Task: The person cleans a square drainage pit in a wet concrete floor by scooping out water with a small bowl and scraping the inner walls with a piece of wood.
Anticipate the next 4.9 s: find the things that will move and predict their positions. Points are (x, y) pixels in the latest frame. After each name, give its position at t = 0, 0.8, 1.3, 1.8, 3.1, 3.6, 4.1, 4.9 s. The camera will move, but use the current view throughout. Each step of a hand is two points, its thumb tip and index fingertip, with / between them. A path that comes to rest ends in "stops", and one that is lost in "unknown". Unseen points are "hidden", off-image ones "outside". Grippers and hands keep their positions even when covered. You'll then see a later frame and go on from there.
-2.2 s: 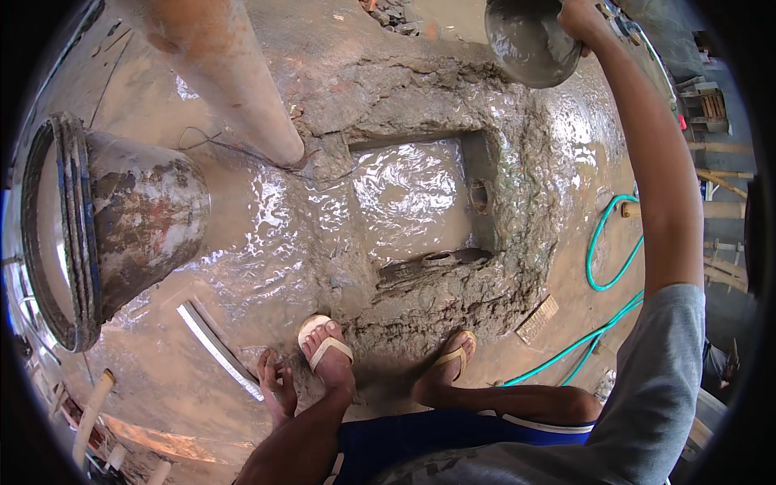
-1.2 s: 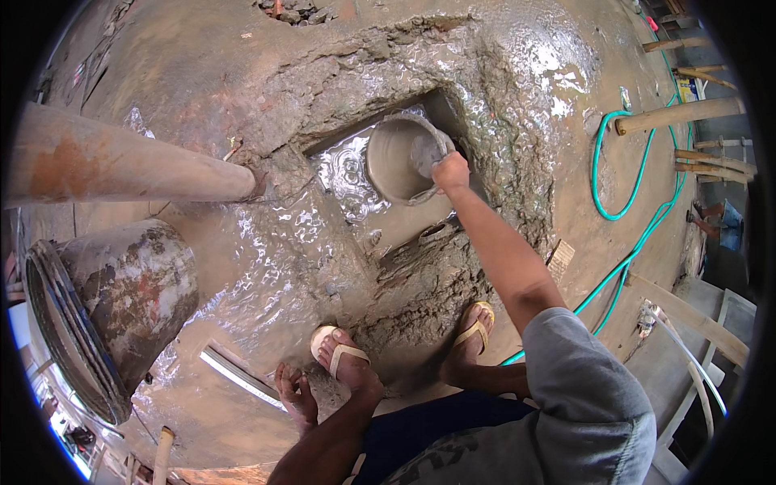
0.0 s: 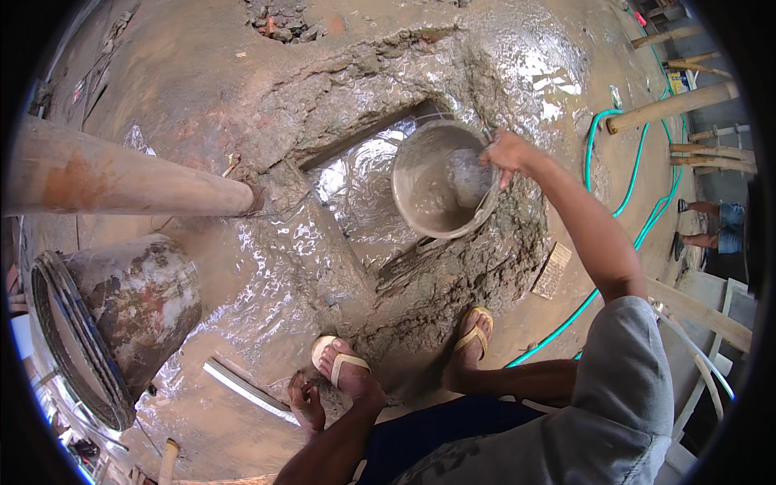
small muddy gray bucket: (445, 178) (418, 175) (405, 173) (375, 201) outside (434, 105) (423, 166) (425, 186)

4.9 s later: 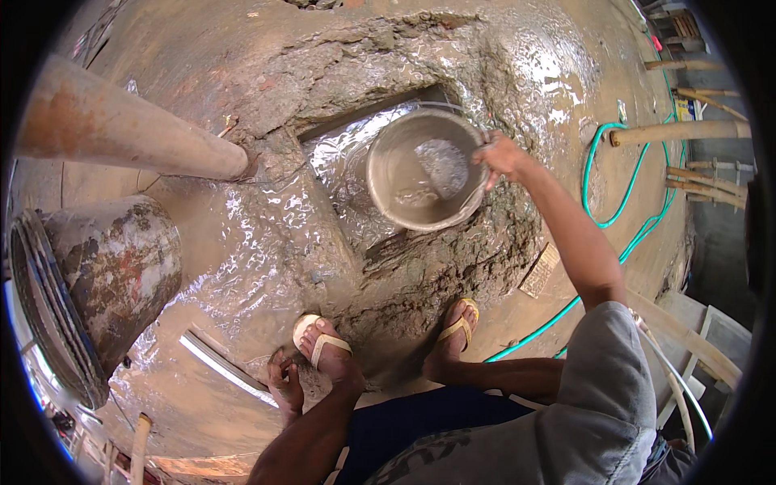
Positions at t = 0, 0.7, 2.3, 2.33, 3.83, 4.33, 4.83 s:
small muddy gray bucket: (428, 170) outside (392, 191) (397, 191) (418, 146) (404, 153) (410, 195)
right hand: (473, 155)/(479, 147) outside (430, 185)/(402, 160) (436, 180)/(416, 157) (458, 156)/(461, 130) (420, 190)/(421, 153) (437, 179)/(437, 164)

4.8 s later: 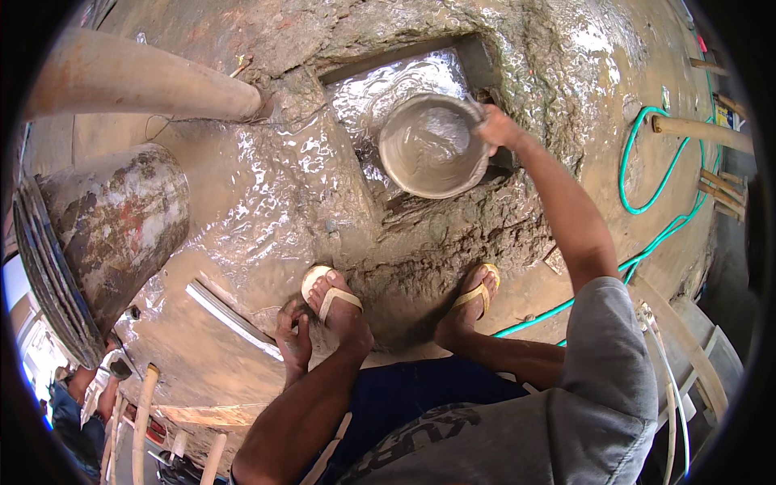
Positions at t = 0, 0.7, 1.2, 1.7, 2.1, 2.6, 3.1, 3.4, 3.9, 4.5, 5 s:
small muddy gray bucket: (434, 147) outside hidden (443, 102) (409, 108) (436, 133) outside hidden (474, 25) (428, 96) (426, 150)

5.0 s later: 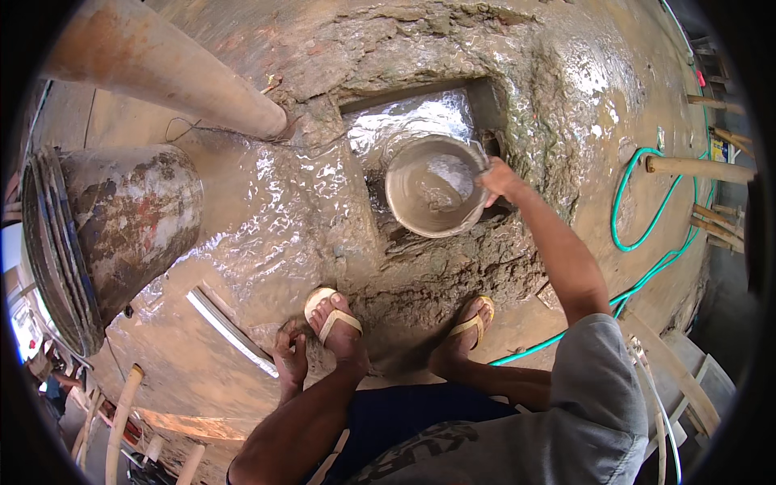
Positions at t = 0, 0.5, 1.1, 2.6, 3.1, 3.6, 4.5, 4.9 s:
small muddy gray bucket: (438, 186) (538, 15) hidden (428, 189) (539, 29) (498, 76) (438, 147) (432, 180)
left hand: (301, 338)/(293, 323) (301, 340)/(291, 324) (302, 348)/(293, 335) (300, 335)/(293, 319) (301, 340)/(292, 326) (303, 343)/(295, 329) (294, 348)/(287, 332) (305, 324)/(297, 307)
right hand: (478, 179)/(484, 169) (583, 17)/(584, 5) unknown

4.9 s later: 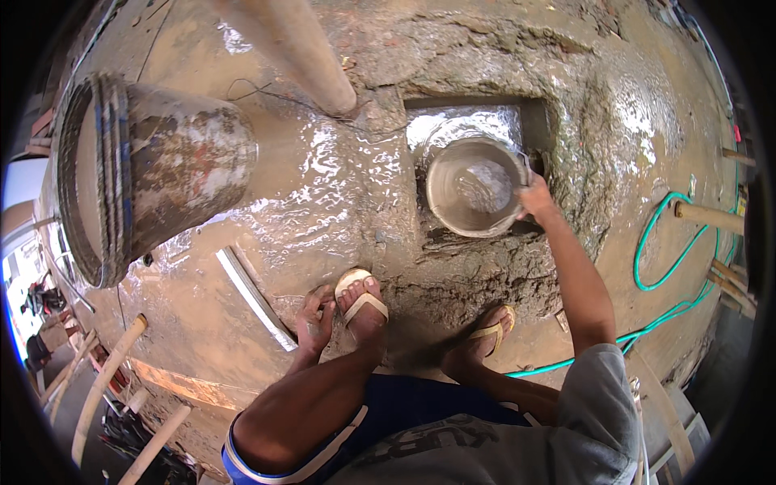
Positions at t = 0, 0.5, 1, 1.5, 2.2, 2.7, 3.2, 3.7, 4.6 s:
small muddy gray bucket: (477, 187) (598, 31) hidden (509, 150) (456, 177) (558, 136) outside (631, 9) (469, 149)
left hand: (332, 303)/(327, 285) (268, 242)/(253, 206) (99, 190)/(73, 161) (127, 169)/(82, 121) (113, 169)/(87, 126) (108, 174)/(84, 133) (124, 171)/(90, 127) (116, 178)/(83, 138) (110, 178)/(85, 138)
right hand: (522, 190)/(522, 175) (644, 41)/(649, 20) unknown

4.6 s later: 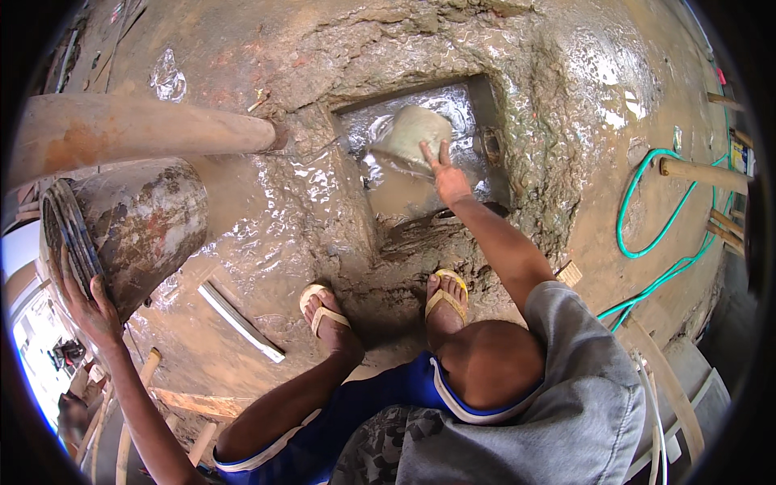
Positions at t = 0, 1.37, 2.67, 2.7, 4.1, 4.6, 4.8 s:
small muddy gray bucket: (412, 142) hidden (409, 179) (411, 179) (415, 144) (420, 148) (424, 148)
flat rectangular piece of wood: (567, 275) (567, 275) (556, 284) (558, 285) (485, 151) (481, 158) (478, 156)
left hand: (90, 272)/(63, 248) (84, 269)/(55, 251) (388, 184)/(380, 168) (391, 186)/(381, 171) (406, 151)/(396, 131) (402, 157)/(391, 146) (403, 152)/(393, 141)

